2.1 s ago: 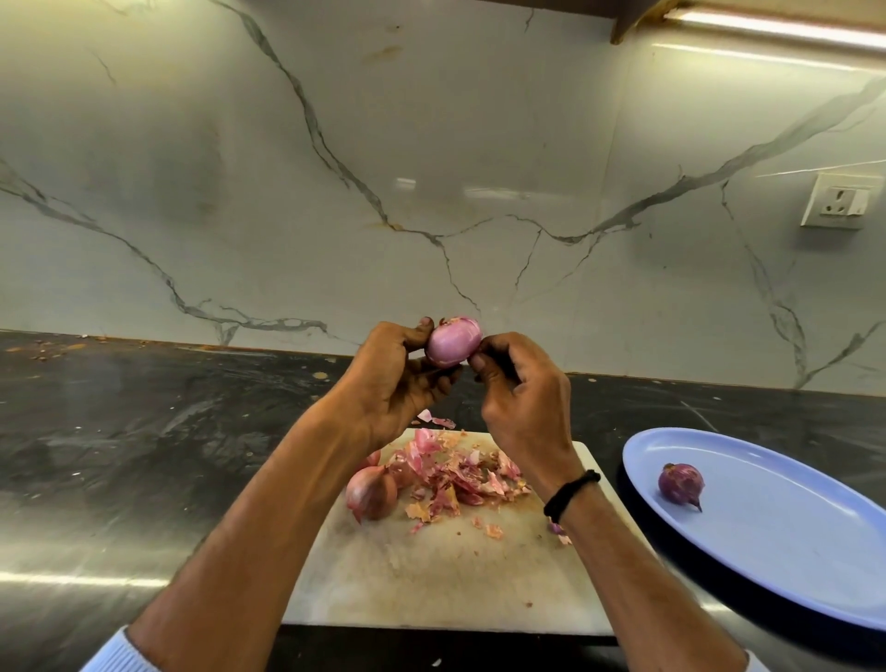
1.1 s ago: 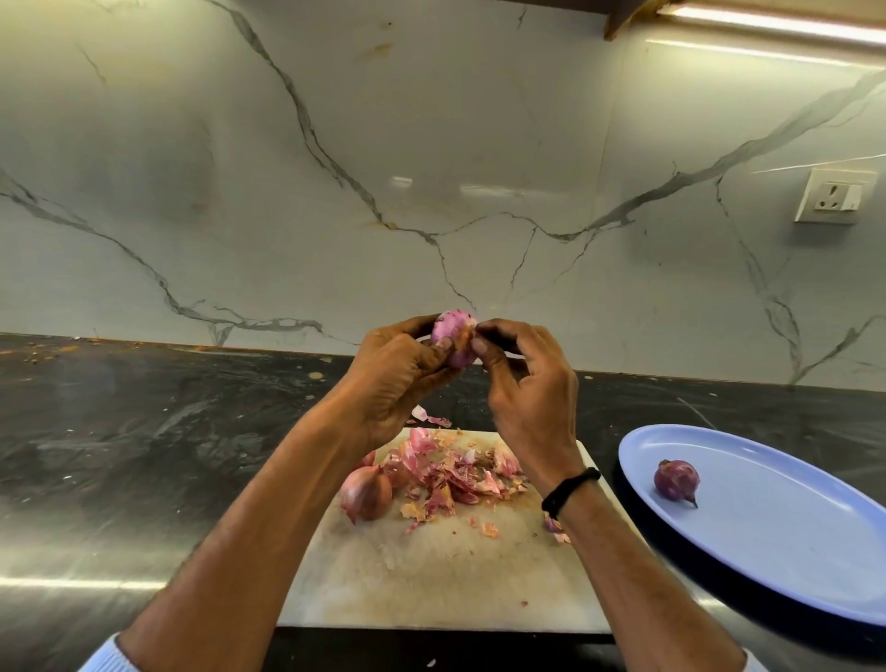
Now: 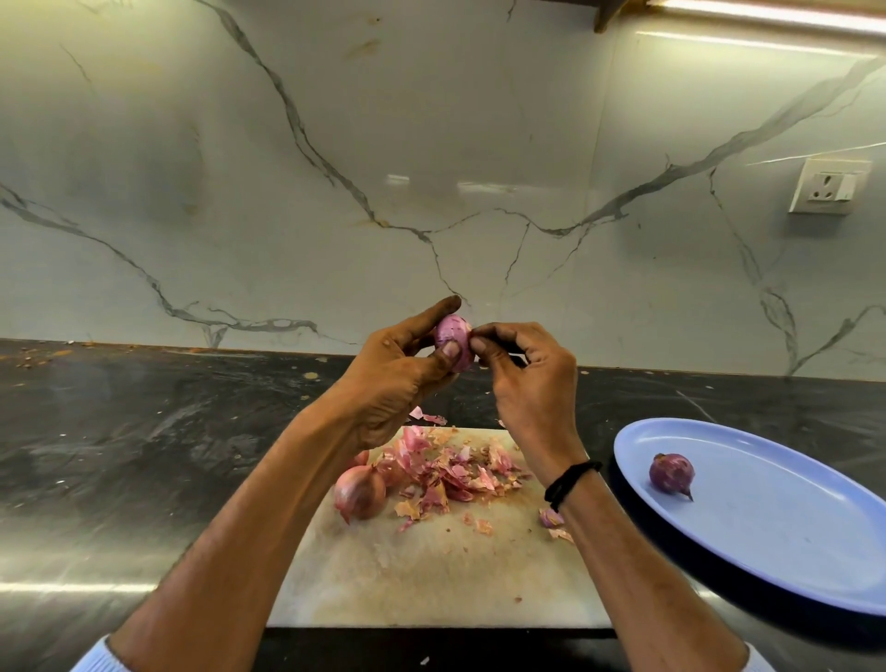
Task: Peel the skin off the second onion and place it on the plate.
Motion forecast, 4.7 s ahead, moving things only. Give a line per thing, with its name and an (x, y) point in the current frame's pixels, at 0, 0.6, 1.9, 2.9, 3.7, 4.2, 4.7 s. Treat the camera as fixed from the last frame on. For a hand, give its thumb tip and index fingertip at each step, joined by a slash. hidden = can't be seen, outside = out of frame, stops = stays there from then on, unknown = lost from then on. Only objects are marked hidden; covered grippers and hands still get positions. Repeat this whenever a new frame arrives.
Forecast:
large peeled purple onion: (454, 341) (456, 349) (454, 360) (433, 339) (442, 352) (451, 354) (523, 396)
left hand: (458, 354)/(462, 303) (463, 362)/(466, 318) (444, 323)/(471, 355) (413, 300)/(436, 346) (420, 313)/(451, 368) (374, 300)/(425, 368) (399, 303)/(435, 364)
right hand: (477, 341)/(480, 329) (480, 352)/(475, 345) (474, 347)/(469, 348) (452, 362)/(459, 327) (473, 334)/(463, 347) (473, 343)/(462, 343) (537, 392)/(533, 388)

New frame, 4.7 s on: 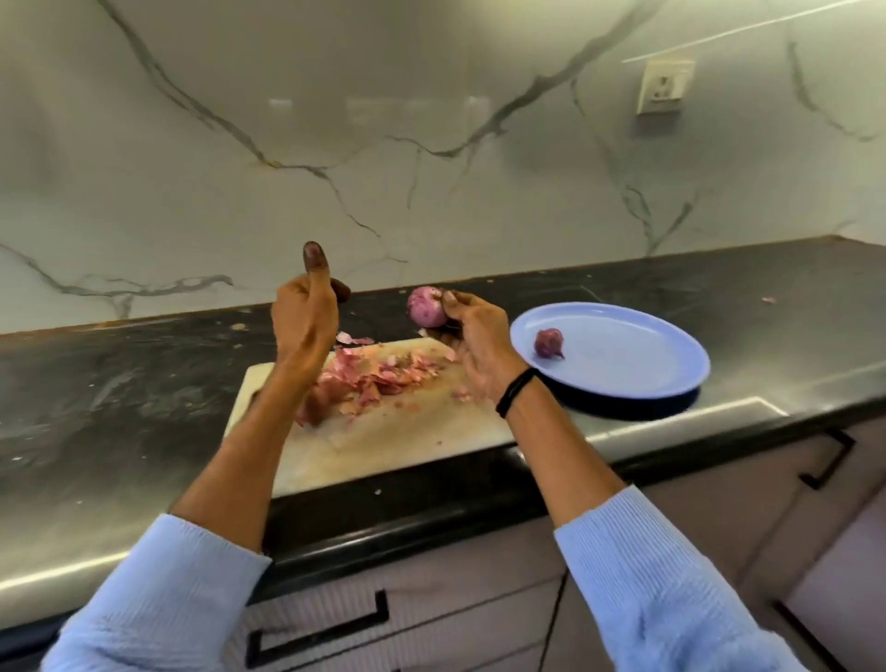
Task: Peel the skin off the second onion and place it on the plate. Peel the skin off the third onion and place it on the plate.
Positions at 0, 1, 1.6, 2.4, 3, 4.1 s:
large peeled purple onion: (428, 306) (580, 350) (588, 346) stops
round copper-pink onion: (313, 405) (313, 405) (313, 405) (353, 293) (352, 281) (357, 288)
left hand: (308, 244)/(353, 293) (359, 264)/(373, 312) (250, 247)/(312, 280) (301, 267)/(317, 266) (331, 243)/(357, 278) (340, 253)/(356, 283)
right hand: (441, 302)/(437, 299) (593, 338)/(611, 340) (342, 357)/(348, 343) (342, 300)/(364, 299) (367, 279)/(370, 272) (372, 280)/(366, 275)

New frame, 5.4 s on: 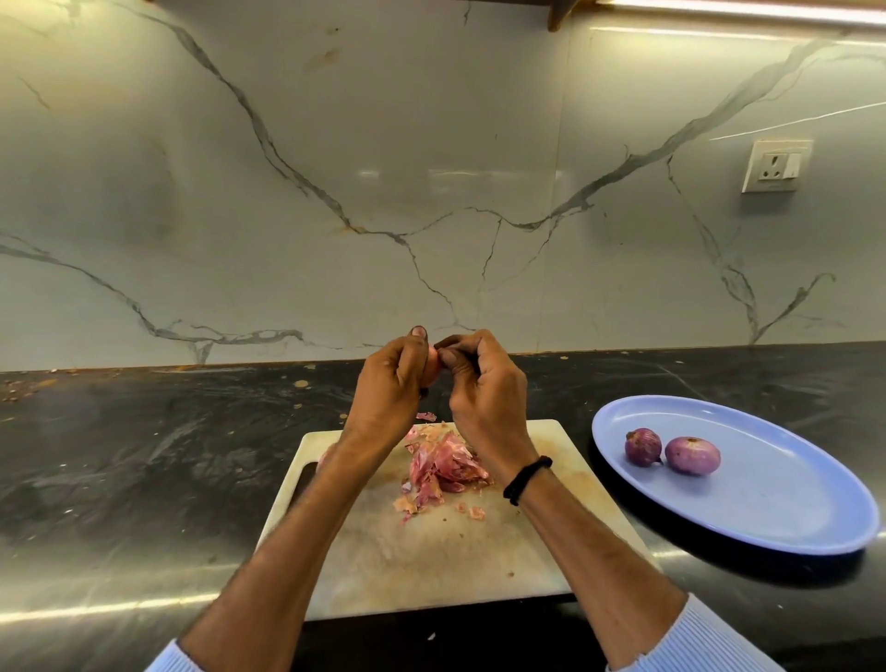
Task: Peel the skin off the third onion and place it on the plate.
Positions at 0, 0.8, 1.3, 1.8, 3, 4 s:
round copper-pink onion: (428, 363) (411, 330) (423, 334) (434, 340) (433, 329) (428, 339)
left hand: (420, 329)/(434, 373) (434, 335)/(399, 295) (439, 354)/(420, 308) (442, 366)/(434, 312) (422, 341)/(431, 311) (406, 343)/(425, 316)
right hand: (449, 350)/(446, 354) (466, 351)/(458, 337) (447, 356)/(449, 323) (451, 347)/(447, 321) (452, 349)/(472, 310) (439, 363)/(452, 354)

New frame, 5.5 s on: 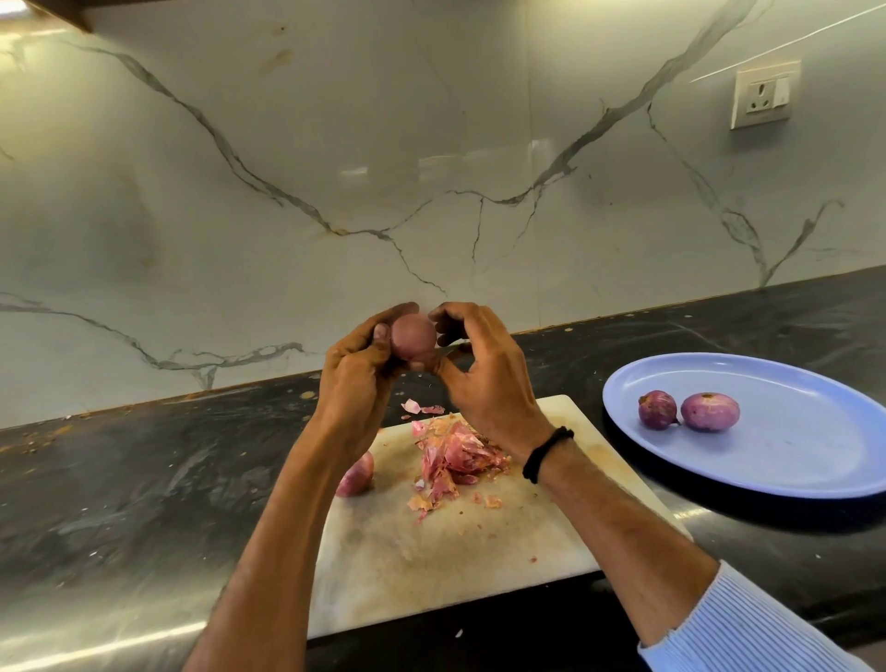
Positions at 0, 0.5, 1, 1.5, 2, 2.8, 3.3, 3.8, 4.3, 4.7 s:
round copper-pink onion: (413, 335) (418, 341) (418, 344) (417, 342) (412, 340) (417, 345) (403, 334) (415, 347) (395, 336) (407, 341)
left hand: (379, 330)/(409, 313) (392, 329)/(419, 317) (391, 328)/(416, 316) (391, 326)/(418, 315) (384, 324)/(414, 315) (397, 327)/(418, 317) (371, 314)/(402, 321) (387, 322)/(419, 321) (365, 314)/(395, 319) (378, 319)/(408, 319)
right hand: (413, 359)/(436, 315) (423, 361)/(437, 316) (417, 365)/(421, 320) (420, 362)/(423, 319) (422, 356)/(435, 334) (439, 345)/(436, 334) (452, 347)/(447, 330) (447, 336)/(443, 330) (446, 341)/(443, 341) (436, 338)/(434, 317)

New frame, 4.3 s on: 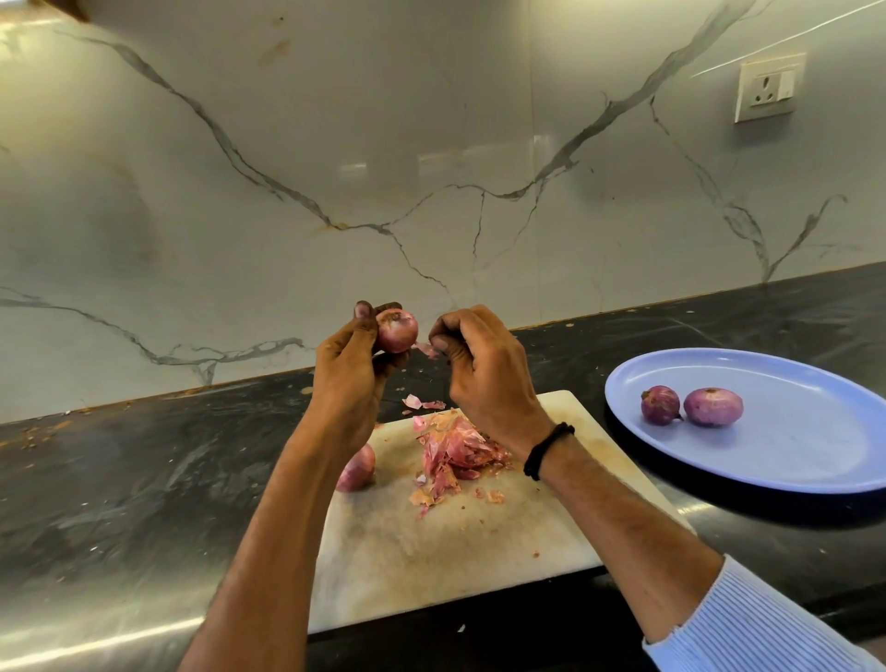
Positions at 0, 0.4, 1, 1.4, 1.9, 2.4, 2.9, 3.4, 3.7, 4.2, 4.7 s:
round copper-pink onion: (396, 330) (409, 335) (420, 336) (416, 332) (417, 336) (415, 334) (417, 334) (420, 344) (407, 335) (391, 332) (395, 336)
left hand: (366, 307)/(397, 313) (379, 313)/(410, 313) (391, 317)/(421, 322) (392, 311)/(423, 322) (395, 313)/(423, 323) (394, 313)/(421, 326) (389, 311)/(415, 321) (406, 318)/(428, 328) (383, 311)/(411, 332) (354, 313)/(384, 329) (362, 310)/(393, 326)
right hand: (448, 335)/(444, 335) (438, 332)/(436, 311) (430, 355)/(438, 320) (439, 350)/(437, 335) (437, 349)/(438, 319) (432, 351)/(434, 339) (441, 330)/(442, 309) (461, 343)/(443, 332) (459, 354)/(436, 345) (441, 335)/(460, 334) (443, 356)/(448, 348)

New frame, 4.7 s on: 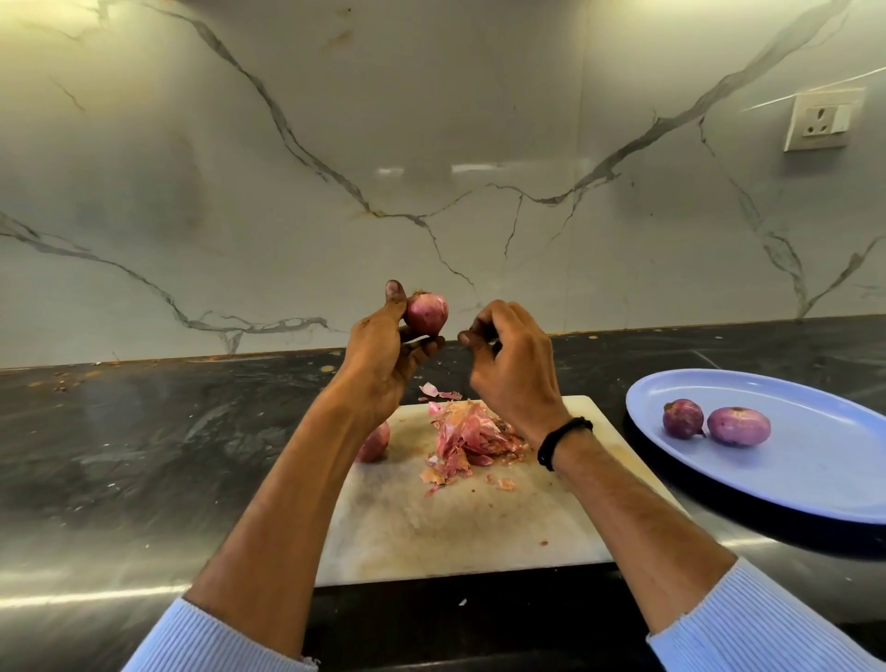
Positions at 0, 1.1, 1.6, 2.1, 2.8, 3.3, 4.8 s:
round copper-pink onion: (425, 313) (428, 331) stops
left hand: (397, 284)/(424, 304) (411, 281)/(436, 343) (413, 285)/(436, 344) (400, 274)/(431, 334) (410, 276)/(446, 336) (401, 276)/(446, 325) (411, 275)/(438, 335)
right hand: (469, 340)/(476, 332) (434, 345)/(441, 319) (438, 345)/(440, 314) (437, 344)/(446, 329) (450, 339)/(443, 327) (449, 336)/(451, 296) (449, 326)/(451, 311)

